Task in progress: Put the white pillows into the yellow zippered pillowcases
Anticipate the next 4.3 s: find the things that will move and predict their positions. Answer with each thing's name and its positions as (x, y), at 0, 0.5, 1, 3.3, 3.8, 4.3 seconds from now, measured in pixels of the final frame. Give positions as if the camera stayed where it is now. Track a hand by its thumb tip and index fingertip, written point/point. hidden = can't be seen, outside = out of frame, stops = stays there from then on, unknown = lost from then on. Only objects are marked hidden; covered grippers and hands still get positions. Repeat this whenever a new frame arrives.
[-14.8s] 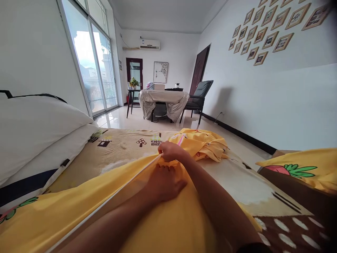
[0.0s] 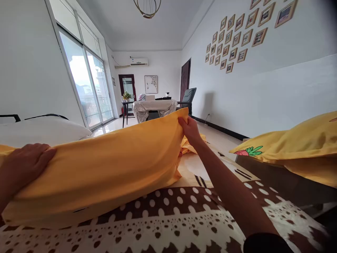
pillow in yellow zippered pillowcase: (100, 172) (108, 168) (116, 165) hidden (112, 120) (130, 157)
right hand: (178, 118)/(178, 122) (178, 138)/(177, 143) (185, 145)/(184, 151) (164, 169)/(160, 162) (154, 178)/(150, 184) (150, 203)/(147, 204)

